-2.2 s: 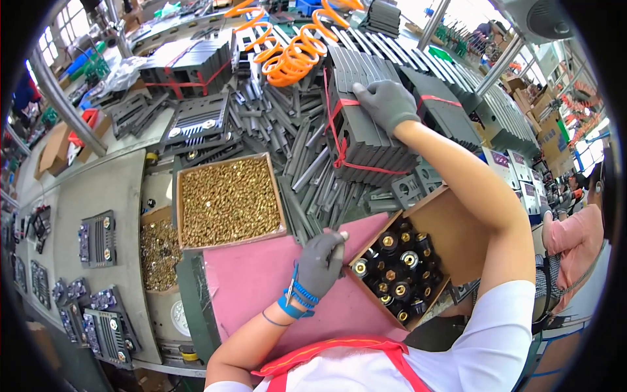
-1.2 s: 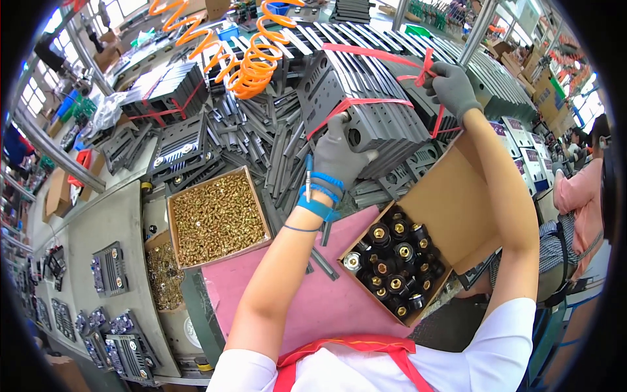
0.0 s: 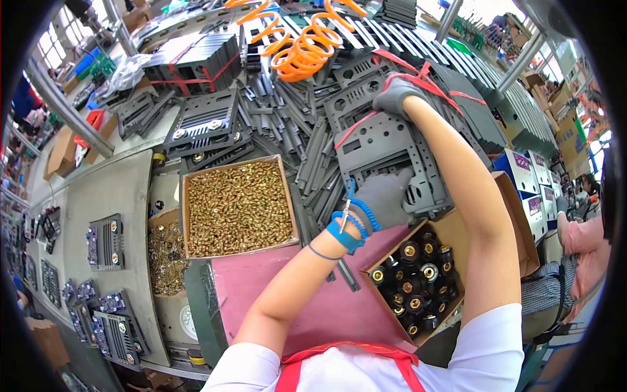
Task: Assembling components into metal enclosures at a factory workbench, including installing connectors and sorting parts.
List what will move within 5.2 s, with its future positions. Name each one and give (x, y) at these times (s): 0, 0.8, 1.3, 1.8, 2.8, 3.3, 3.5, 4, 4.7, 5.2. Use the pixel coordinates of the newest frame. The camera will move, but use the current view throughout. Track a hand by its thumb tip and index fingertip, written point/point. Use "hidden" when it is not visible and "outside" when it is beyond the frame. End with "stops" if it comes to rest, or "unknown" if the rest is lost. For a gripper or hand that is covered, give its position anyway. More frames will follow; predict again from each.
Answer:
bundle of gray metal panels: (384, 142) (394, 139) (357, 106) stops
small stack of gray metal panels: hidden hidden (271, 310) (268, 374) (336, 317) stops
gray perforated metal panel: hidden hidden (429, 206) (393, 344) (299, 327) (303, 306) (295, 302) (312, 283) (377, 346) (387, 307)
cardboard box of black connectors: (419, 276) (419, 276) (419, 276) (419, 276) (419, 276) (419, 276) (414, 272) (432, 267) (426, 253) (438, 261)
left hand: (406, 216)/(403, 182) (414, 218)/(410, 182) outside/(305, 341) outside/(254, 366) (213, 355)/(218, 344) (277, 348)/(268, 307) (282, 344)/(270, 310) (295, 331)/(290, 293) (342, 373)/(349, 356) (356, 348)/(371, 316)
right hand: (377, 105)/(390, 85) (387, 94)/(385, 92) (414, 146)/(411, 147) (400, 349)/(361, 340) (256, 347)/(239, 325) (472, 288)/(499, 280) (471, 279)/(492, 271) (481, 278)/(500, 268) (442, 285)/(451, 272) (438, 325)/(445, 302)

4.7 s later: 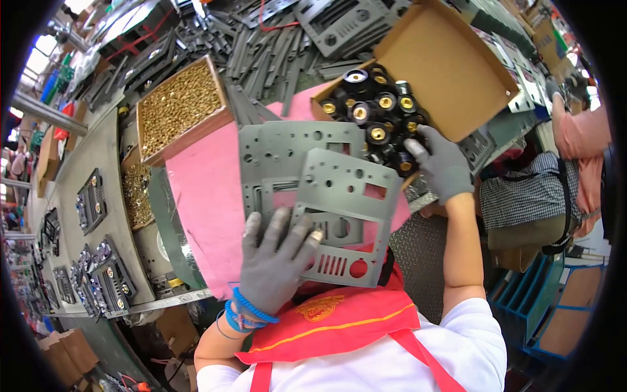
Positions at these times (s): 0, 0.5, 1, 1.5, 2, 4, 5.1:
gray perforated metal panel: (343, 218) (336, 159) (294, 175) (298, 182) (298, 182) (334, 234) (330, 204)
cardboard box of black connectors: (382, 113) (396, 113) stops
black and brass connector: hidden (410, 176) (350, 174) (329, 222) (303, 227) (314, 272) (314, 256)
silver hex nut with black washer: hidden hidden (350, 174) (340, 218) (314, 227) (285, 238) (317, 255)
left hand: (311, 262)/(311, 234) (318, 223)/(317, 170) (331, 248)/(328, 225) (332, 249)/(316, 226) (293, 240)/(292, 229) (298, 286)/(315, 257) (288, 265)/(324, 233)
right hand: (410, 142)/(421, 131) (407, 171)/(404, 138) (380, 184)/(345, 148) (334, 246)/(333, 203) (331, 287)/(316, 291) (304, 251)/(294, 240) (339, 265)/(326, 253)

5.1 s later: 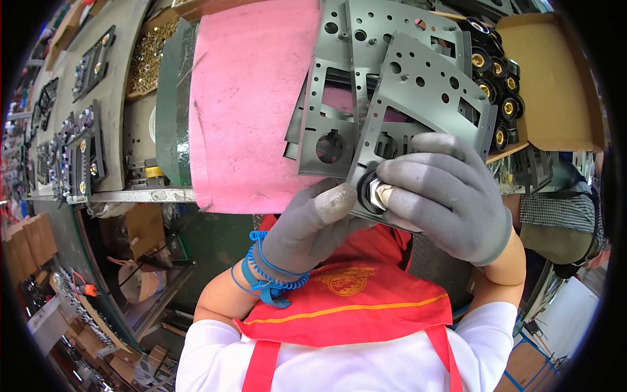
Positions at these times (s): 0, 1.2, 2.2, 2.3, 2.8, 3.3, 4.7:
gray perforated metal panel: (421, 132) (426, 126) (410, 120) (395, 129) (410, 66) (441, 75) (441, 75)
black and brass connector: (371, 193) (382, 189) (354, 172) (341, 167) (375, 97) (390, 75) (390, 75)
black and brass connector: hidden hidden hidden hidden (527, 88) (453, 142) (416, 189)
silver hex nut with black washer: (374, 193) (385, 187) (358, 171) (341, 167) (375, 97) (390, 75) (390, 75)
silver hex nut with black washer: hidden hidden hidden hidden (527, 88) (463, 142) (425, 195)
left hand: (346, 190)/(386, 168) (348, 180)/(386, 172) (308, 158)/(354, 146) (298, 147)/(337, 145) (345, 90)/(349, 91) (444, 190)/(445, 145) (388, 205)/(391, 178)
right hand: (398, 220)/(395, 195) (398, 216)/(398, 184) (396, 209)/(373, 186) (496, 107)/(491, 72) (509, 95)/(537, 67) (433, 166)/(474, 134) (450, 194)/(513, 136)

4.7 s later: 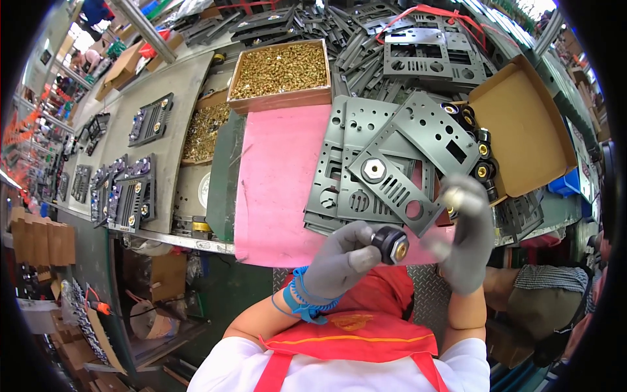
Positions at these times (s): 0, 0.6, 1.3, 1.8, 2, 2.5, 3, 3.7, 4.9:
gray perforated metal panel: (413, 162) (413, 162) (413, 162) (423, 187) (426, 184) (419, 221) (420, 218) (446, 217) (440, 209)
black and brass connector: (373, 170) (373, 170) (373, 170) (385, 176) (382, 177) (385, 213) (389, 206) (404, 193) (403, 190)
black and brass connector: (391, 244) (385, 240) (414, 283) (431, 260) (426, 266) (425, 265) (420, 267) (427, 263) (425, 253)
silver hex nut with black washer: (373, 170) (373, 170) (373, 170) (385, 176) (382, 177) (385, 213) (389, 206) (404, 193) (403, 190)
silver hex nut with black washer: (398, 248) (391, 244) (439, 177) (438, 194) (426, 197) (435, 233) (426, 239) (428, 265) (423, 252)
left hand: (371, 255)/(373, 238) (361, 247)/(378, 235) (393, 283)/(407, 288) (408, 268)/(425, 264) (408, 271)/(418, 269) (397, 266)/(417, 252) (402, 271)/(413, 264) (423, 254)/(439, 260) (408, 249)/(424, 252)
right hand: (411, 243)/(444, 194) (431, 216)/(440, 198) (429, 198)/(441, 182) (429, 217)/(439, 203) (416, 215)/(423, 202) (420, 258)/(434, 243) (420, 266)/(432, 245) (443, 278)/(444, 261) (426, 262)/(428, 235)

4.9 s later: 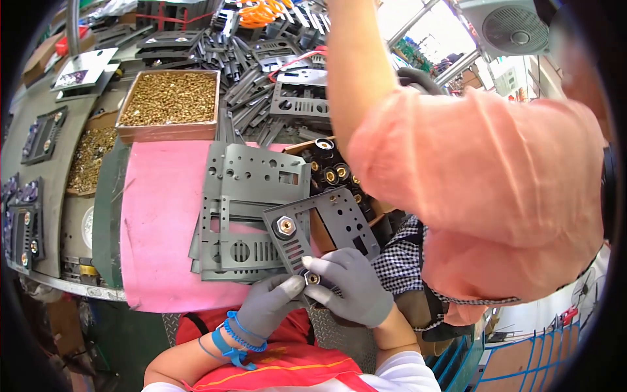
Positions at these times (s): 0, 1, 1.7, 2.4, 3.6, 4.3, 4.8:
gray perforated metal panel: (321, 240) (304, 208) (125, 220) (125, 227) stops
black and brass connector: (285, 226) (263, 205) (95, 249) hidden (102, 263) stops
black and brass connector: (312, 279) (305, 271) (136, 257) (140, 266) stops
black and brass connector: hidden hidden (358, 198) (354, 221) (274, 286) (245, 297) (252, 291)
silver hex nut with black washer: (285, 226) (263, 205) (95, 249) hidden (102, 263) stops
silver hex nut with black washer: (312, 279) (305, 271) (136, 257) (140, 266) stops
silver hex nut with black washer: hidden hidden hidden (354, 221) (282, 290) (253, 300) (261, 293)
left hand: (294, 278)/(309, 278) (291, 281)/(290, 275) (129, 265)/(145, 278) (139, 278)/(121, 264) (267, 311)/(265, 289) (225, 313)/(241, 289) (236, 306)/(245, 293)
right hand: (315, 287)/(313, 264) (315, 300)/(321, 265) (359, 208)/(362, 187) (341, 237)/(371, 201) (290, 308)/(286, 306) (253, 133)/(242, 134) (269, 326)/(267, 295)

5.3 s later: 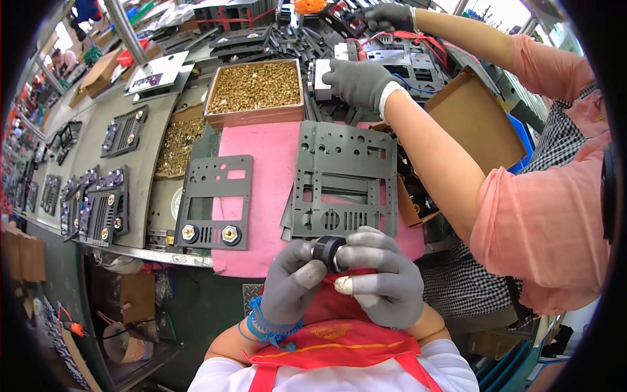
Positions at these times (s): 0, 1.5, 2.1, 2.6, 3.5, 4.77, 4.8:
gray perforated metal panel: (353, 183) (353, 183) (349, 185) (356, 198) (353, 211) (345, 204) (345, 204)
black and brass connector: (328, 254) (343, 263) (332, 275) (332, 264) (332, 258) (326, 245) (328, 246)
silver hex nut with black washer: (337, 255) (349, 263) (356, 194) (354, 184) (336, 256) (329, 245) (332, 247)
left hand: (316, 270)/(321, 257) (323, 253)/(352, 262) (312, 273)/(333, 275) (308, 260)/(332, 257) (304, 249)/(335, 248) (300, 236)/(337, 234) (300, 236)/(337, 234)
right hand: (354, 284)/(337, 284) (354, 278)/(353, 260) (352, 205)/(363, 192) (355, 199)/(363, 187) (345, 270)/(343, 254) (346, 260)/(339, 245) (349, 259)/(340, 245)

